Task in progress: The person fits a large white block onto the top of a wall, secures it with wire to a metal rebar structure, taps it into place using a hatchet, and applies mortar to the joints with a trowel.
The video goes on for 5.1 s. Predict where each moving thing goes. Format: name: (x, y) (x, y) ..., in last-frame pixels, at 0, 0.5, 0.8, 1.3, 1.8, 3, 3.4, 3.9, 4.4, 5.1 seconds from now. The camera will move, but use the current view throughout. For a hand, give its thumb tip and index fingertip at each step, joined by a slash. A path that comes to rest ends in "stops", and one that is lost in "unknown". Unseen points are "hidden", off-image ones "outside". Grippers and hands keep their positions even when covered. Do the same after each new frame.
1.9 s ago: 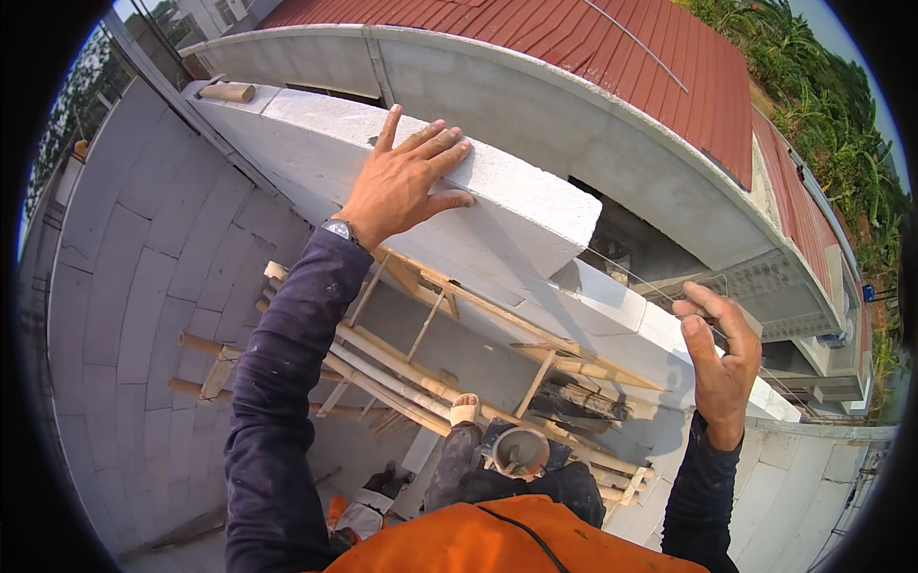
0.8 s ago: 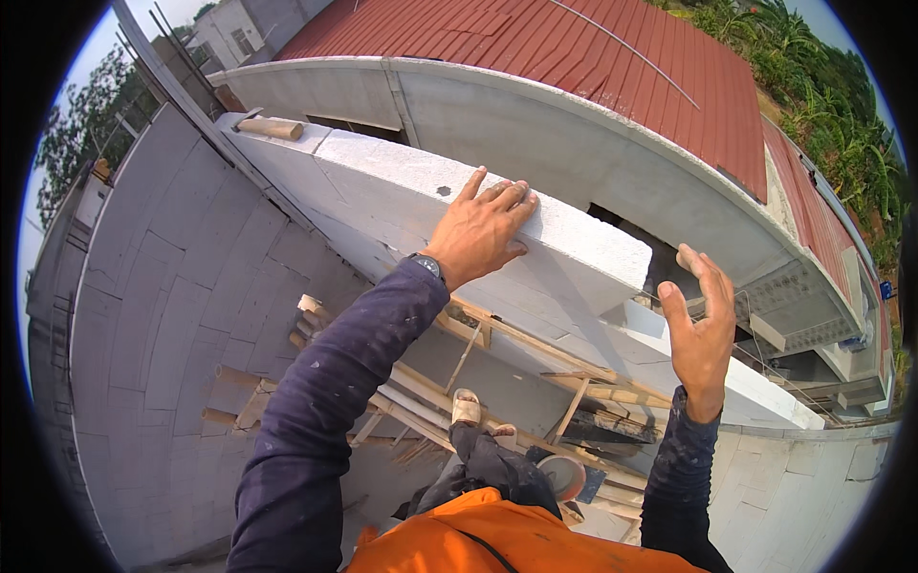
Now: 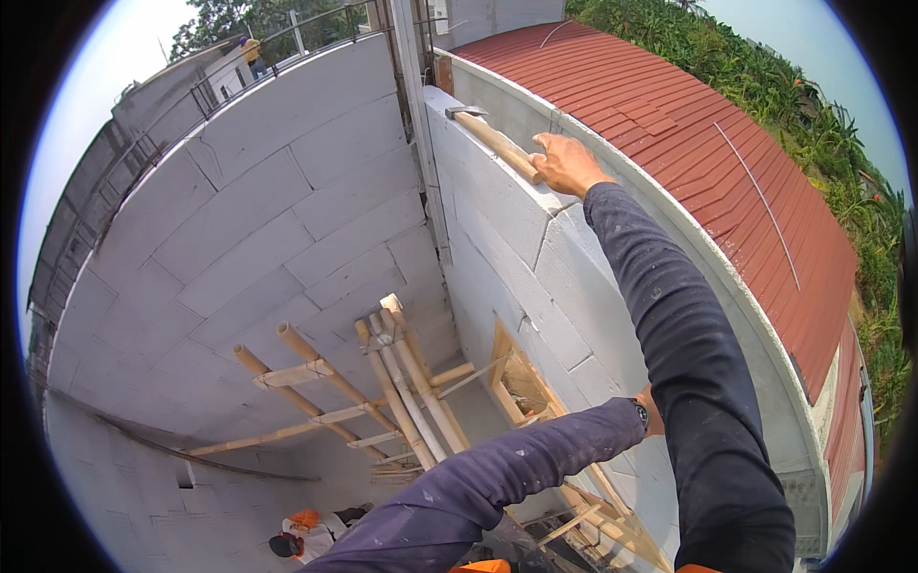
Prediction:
hatchet with wooden handle: (491, 139) (483, 135) (553, 124) outside (673, 539) (708, 518) (773, 510) (781, 490) (748, 505) (672, 532)
left hand: (686, 426)/(696, 411) (682, 441)/(687, 434) (682, 422)/(685, 416) (678, 421)/(733, 395) (684, 431)/(728, 385) (716, 409)/(712, 374) (710, 399)/(709, 369) (719, 408)/(718, 382) (719, 414)/(722, 379) (535, 236)/(583, 210)
right hand: (536, 155)/(543, 144) (508, 159)/(528, 154) (582, 163)/(596, 181) outside (663, 562)/(680, 561) (693, 540)/(713, 537) (748, 547)/(731, 535) (774, 515)/(753, 512) (715, 534)/(709, 528) (678, 534)/(664, 528)

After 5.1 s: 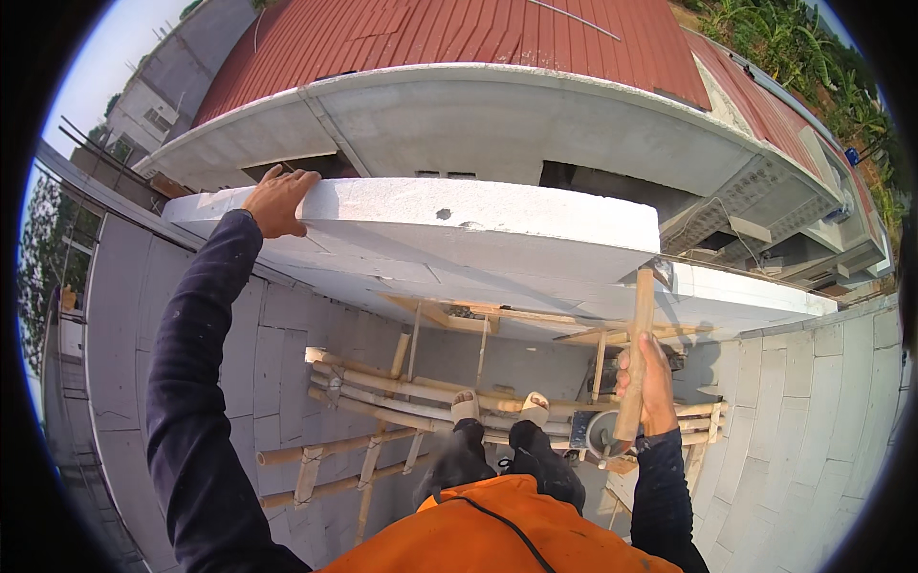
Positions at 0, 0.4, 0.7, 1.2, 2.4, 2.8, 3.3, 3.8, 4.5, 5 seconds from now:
hatchet with wooden handle: (640, 341) (712, 339) (686, 333) (668, 325) (657, 377) (645, 334) (653, 328) (770, 246) (552, 232) (492, 113)
left hand: (300, 234)/(316, 176) (302, 224)/(317, 173) (301, 224)/(315, 171) (300, 227)/(314, 166) (377, 233)/(375, 167) (376, 230)/(376, 164) (377, 230)/(378, 165) (383, 228)/(377, 167) (398, 223)/(391, 162) (366, 223)/(331, 167)
right hand: (652, 334)/(637, 336) (709, 325)/(695, 324) (691, 326)/(675, 328) (666, 328)/(656, 328) (662, 403)/(658, 400) (662, 329)/(643, 339) (651, 330)/(637, 341) (693, 325)/(713, 288) (579, 268)/(604, 250) (483, 220)/(512, 182)

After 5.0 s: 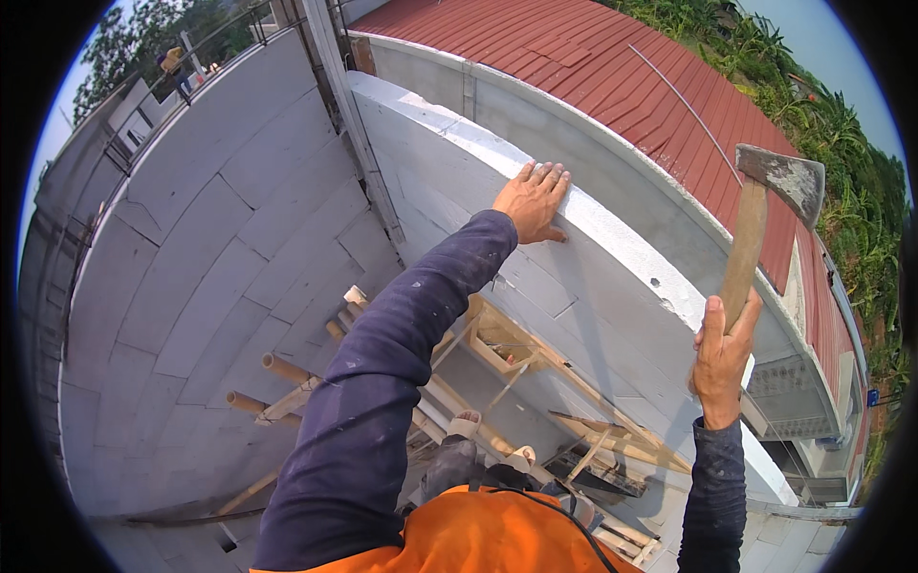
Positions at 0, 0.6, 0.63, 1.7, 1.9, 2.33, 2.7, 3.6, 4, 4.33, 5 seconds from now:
hatchet with wooden handle: (746, 251) (682, 282) (688, 279) (688, 299) (694, 299) (713, 324) stops
orange mortar bucket: (581, 511) (581, 511) (581, 511) (581, 511) (581, 511) (581, 511) (581, 511) (581, 511) (575, 519) (558, 517) (597, 512)
mortar trowel: (557, 527) (557, 527) (557, 527) (557, 527) (557, 527) (557, 527) (557, 527) (557, 527) (571, 528) (584, 529) (611, 530)
left hand: (562, 238)/(564, 174) (560, 232)/(571, 175) (553, 230)/(564, 173) (464, 517)/(444, 507) (464, 499)/(444, 486) (458, 494)/(451, 482) (459, 421)/(459, 414) (559, 484)/(546, 470) (580, 524)/(568, 514) (585, 532)/(570, 522) (609, 522)/(609, 519)
right hand: (699, 308)/(717, 293) (684, 325)/(699, 316) (685, 324)/(702, 316) (702, 338)/(706, 305) (710, 335)/(716, 304) (782, 478)/(773, 435) (683, 554)/(668, 555) (694, 538)/(690, 537) (666, 524)/(663, 520) (647, 530)/(646, 527) (646, 520)/(648, 507)

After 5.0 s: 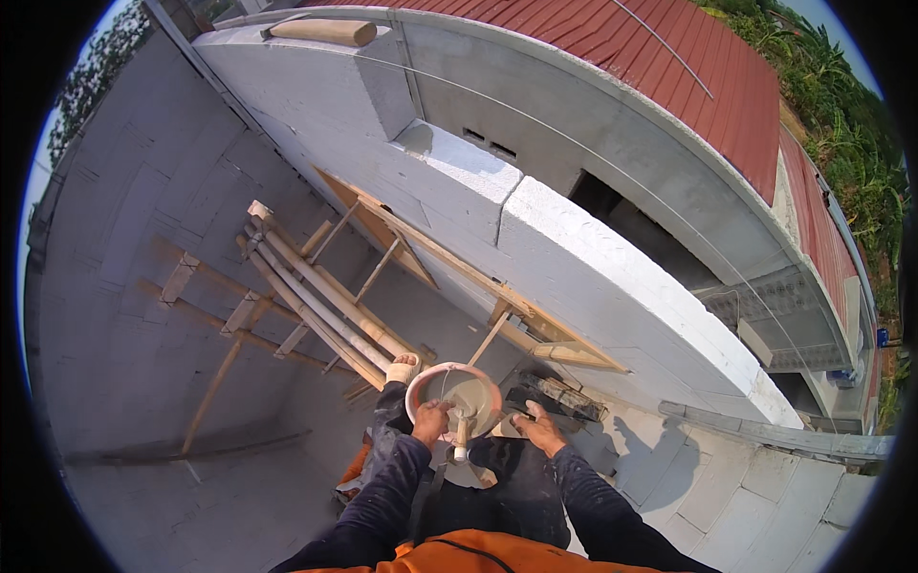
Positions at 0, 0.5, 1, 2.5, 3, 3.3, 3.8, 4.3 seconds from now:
orange mortar bucket: (453, 403) (441, 398) (377, 388) (414, 262) (396, 258) (384, 275) (413, 282) (426, 289)
mortar trowel: (462, 427) (449, 464) (333, 478) (440, 256) (448, 139) (499, 168) (571, 209) (647, 259)
left hand: (447, 410)/(452, 407) (418, 427)/(439, 400) (242, 410)/(266, 379) (352, 284)/(351, 241) (336, 281)/(335, 242) (327, 300)/(325, 262) (350, 309)/(348, 264) (361, 315)/(358, 265)
right hand: (510, 416)/(525, 401) (512, 400)/(507, 371) (472, 408)/(465, 381) (492, 308)/(516, 281) (488, 182)/(510, 172) (536, 224)/(553, 208) (602, 270)/(614, 255) (660, 314)/(669, 299)

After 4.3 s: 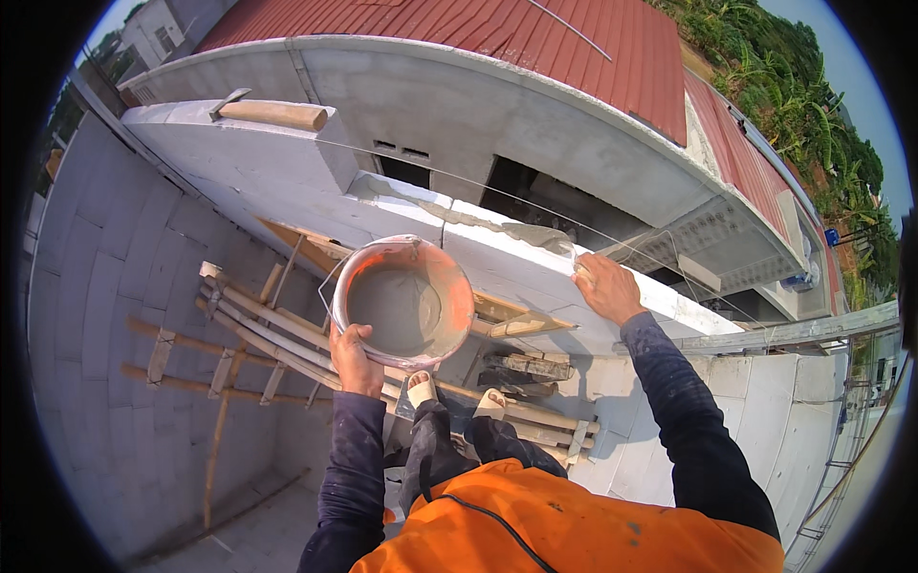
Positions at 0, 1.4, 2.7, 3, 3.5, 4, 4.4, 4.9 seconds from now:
orange mortar bucket: (403, 302) (445, 316) (458, 343) (442, 337) (498, 326) (529, 336) (500, 337) (465, 323)
mortar trowel: (555, 244) (518, 326) (550, 249) (544, 240) (538, 331) (639, 288) (609, 271) (502, 324)
left hand: (366, 333)/(351, 297) (408, 342)/(400, 302) (422, 366)/(412, 327) (408, 360)/(398, 320) (459, 344)/(456, 304) (493, 351)/(489, 310) (464, 360)/(457, 319) (431, 347)/(419, 302)
right hand: (577, 277)/(582, 265) (546, 374)/(553, 359) (570, 271)/(577, 266) (563, 273)/(573, 271) (554, 344)/(563, 348) (654, 316)/(656, 315) (626, 300)/(631, 297) (523, 333)/(535, 333)

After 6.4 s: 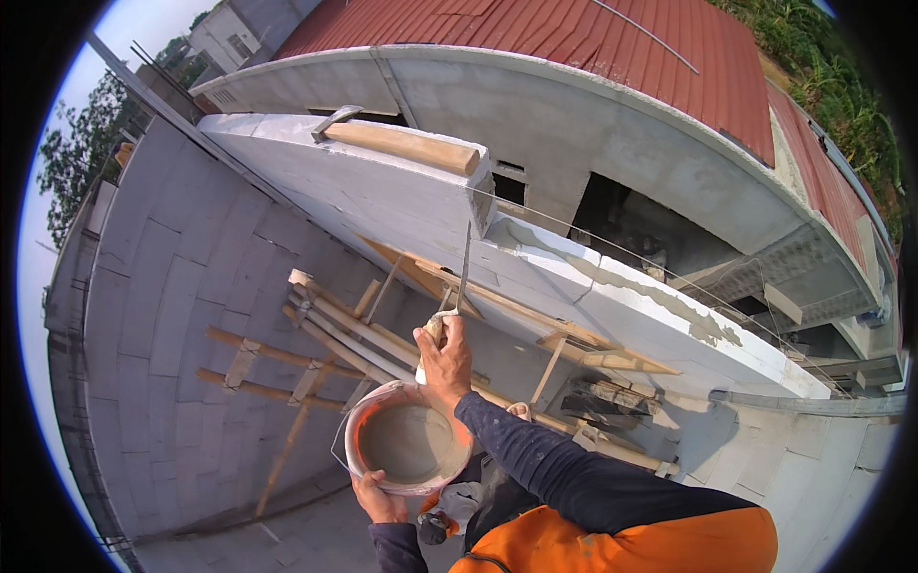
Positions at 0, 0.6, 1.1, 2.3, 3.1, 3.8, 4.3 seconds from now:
orange mortar bucket: (409, 438) (463, 383) (477, 362) (473, 362) (408, 442) (422, 428) (456, 420)
mortar trowel: (456, 291) (508, 382) (627, 284) (541, 327) (506, 258) (610, 255) (573, 251)
left hand: (383, 474)/(363, 444) (432, 414)/(417, 380) (439, 396)/(426, 359) (434, 396)/(422, 358) (379, 476)/(363, 445) (393, 463)/(379, 432) (432, 455)/(418, 429)
right hand: (423, 330)/(443, 321) (530, 392)/(540, 388) (647, 324)/(653, 325) (571, 351)/(565, 369) (465, 291)/(470, 286) (616, 299)/(623, 299) (591, 277)/(611, 290)

